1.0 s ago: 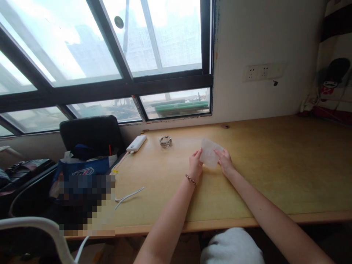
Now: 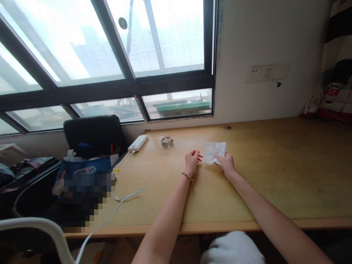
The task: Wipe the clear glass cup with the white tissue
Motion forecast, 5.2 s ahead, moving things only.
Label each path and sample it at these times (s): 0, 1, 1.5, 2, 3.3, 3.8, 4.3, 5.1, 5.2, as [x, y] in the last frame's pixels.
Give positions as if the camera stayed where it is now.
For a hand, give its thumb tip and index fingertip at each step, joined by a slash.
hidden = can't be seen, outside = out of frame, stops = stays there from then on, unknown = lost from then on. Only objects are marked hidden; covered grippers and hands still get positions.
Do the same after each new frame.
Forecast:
white tissue: [215, 153] [210, 158] [216, 156] [214, 157] [215, 155] [222, 151] [211, 158] stops
clear glass cup: [167, 142] [180, 141] [212, 152] [207, 155] [205, 155] [203, 155] [204, 155] [207, 157] [206, 158]
left hand: [198, 151]/[200, 154] [181, 148]/[181, 145] [211, 163]/[208, 155] [207, 158]/[204, 157] [207, 159]/[203, 158] [205, 157]/[201, 157] [208, 160]/[203, 157] [213, 165]/[207, 157] [208, 161]/[206, 157]
right hand: [216, 155]/[216, 154] [216, 153]/[216, 159] [216, 151]/[214, 150] [218, 150]/[211, 152] [219, 152]/[217, 158] [231, 147]/[225, 155] [213, 152]/[206, 152] [215, 155]/[214, 153] [214, 155]/[212, 152]

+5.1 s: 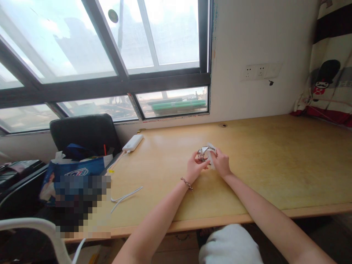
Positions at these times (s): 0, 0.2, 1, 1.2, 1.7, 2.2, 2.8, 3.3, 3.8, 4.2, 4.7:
white tissue: [210, 154] [209, 154] [208, 159] [208, 160] [208, 162] [207, 157] [208, 161] [206, 161] [207, 160] [208, 162] [205, 160]
left hand: [210, 162]/[204, 155] [205, 158]/[203, 155] [204, 157]/[207, 154] [201, 154]/[205, 153] [203, 156]/[206, 158] [200, 154]/[202, 162] [200, 154]/[206, 162] [201, 154]/[207, 159] [198, 154]/[203, 162] [209, 162]/[210, 157] [197, 154]/[201, 163]

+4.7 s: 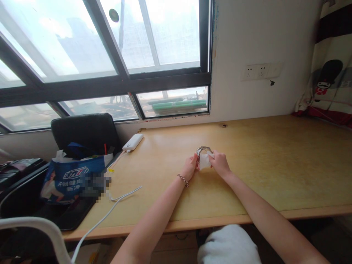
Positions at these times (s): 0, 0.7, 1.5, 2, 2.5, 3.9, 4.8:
white tissue: [205, 160] [209, 158] [203, 162] [206, 157] [207, 158] [212, 155] [210, 154]
left hand: [196, 154]/[201, 163] [208, 160]/[210, 159] [197, 152]/[205, 156] [197, 152]/[201, 161] [205, 158]/[205, 153] [208, 164]/[205, 153] [197, 153]/[203, 155]
right hand: [209, 154]/[210, 157] [208, 154]/[209, 157] [203, 157]/[205, 157] [213, 155]/[213, 146] [208, 153]/[209, 153] [209, 152]/[205, 154] [212, 154]/[208, 144]

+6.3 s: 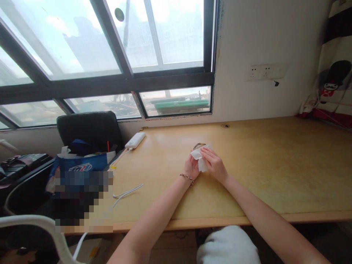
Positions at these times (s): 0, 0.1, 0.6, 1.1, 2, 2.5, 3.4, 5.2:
white tissue: [201, 158] [201, 155] [214, 155] [206, 161] [201, 150] [201, 156] [216, 159] hidden
clear glass cup: [200, 151] [200, 152] [206, 158] [200, 155] [195, 151] [200, 156] [209, 163] [213, 162]
left hand: [193, 151]/[200, 151] [194, 151]/[201, 152] [197, 152]/[201, 160] [191, 150]/[196, 154] [194, 151]/[199, 150] [197, 154]/[201, 152] [202, 154]/[208, 159] [218, 174]/[211, 154]
right hand: [205, 159]/[199, 152] [208, 155]/[202, 149] [211, 150]/[207, 151] [207, 157]/[203, 159] [196, 166]/[194, 152] [202, 159]/[196, 152] [215, 152]/[216, 156] unknown

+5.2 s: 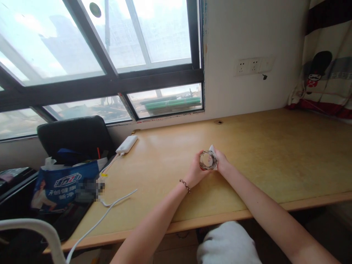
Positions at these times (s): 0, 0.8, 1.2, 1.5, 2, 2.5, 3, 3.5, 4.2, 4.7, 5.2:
white tissue: hidden [195, 158] [202, 149] [203, 148] [194, 156] [197, 164] [188, 154] [189, 154] [200, 174] [206, 166] [224, 151]
clear glass cup: [207, 160] [193, 153] [190, 155] [192, 155] [191, 156] [190, 155] [190, 154] [192, 155] [192, 154] [203, 149] [220, 136]
left hand: [213, 172]/[204, 152] [186, 151]/[198, 152] [183, 151]/[198, 152] [184, 151]/[200, 152] [183, 152]/[195, 152] unknown

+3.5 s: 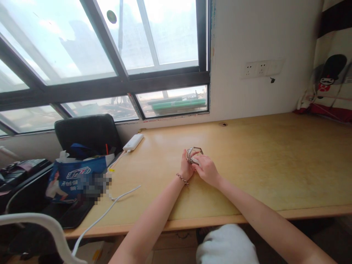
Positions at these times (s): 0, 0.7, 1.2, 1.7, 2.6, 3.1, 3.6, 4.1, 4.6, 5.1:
white tissue: [193, 154] [202, 174] [209, 168] [227, 153] [254, 141] [240, 142] [206, 156] [209, 157] [203, 154] [207, 158]
clear glass cup: [195, 155] [195, 154] [206, 149] [223, 138] [248, 131] stops
left hand: [186, 150]/[198, 152] [186, 151]/[197, 152] [200, 155]/[202, 156] [208, 162]/[208, 162] [207, 162]/[208, 163] [208, 162]/[209, 163] [203, 158]/[200, 155] [205, 159]/[202, 153] [197, 155]/[196, 155] [205, 160]/[206, 156]
right hand: [194, 164]/[193, 160] [194, 165]/[195, 158] [203, 157]/[205, 154] [222, 145]/[223, 143] [250, 137]/[250, 135] [236, 134]/[239, 134] [207, 157]/[206, 150] [213, 150]/[210, 153] [216, 147]/[215, 150] [212, 153]/[210, 153]

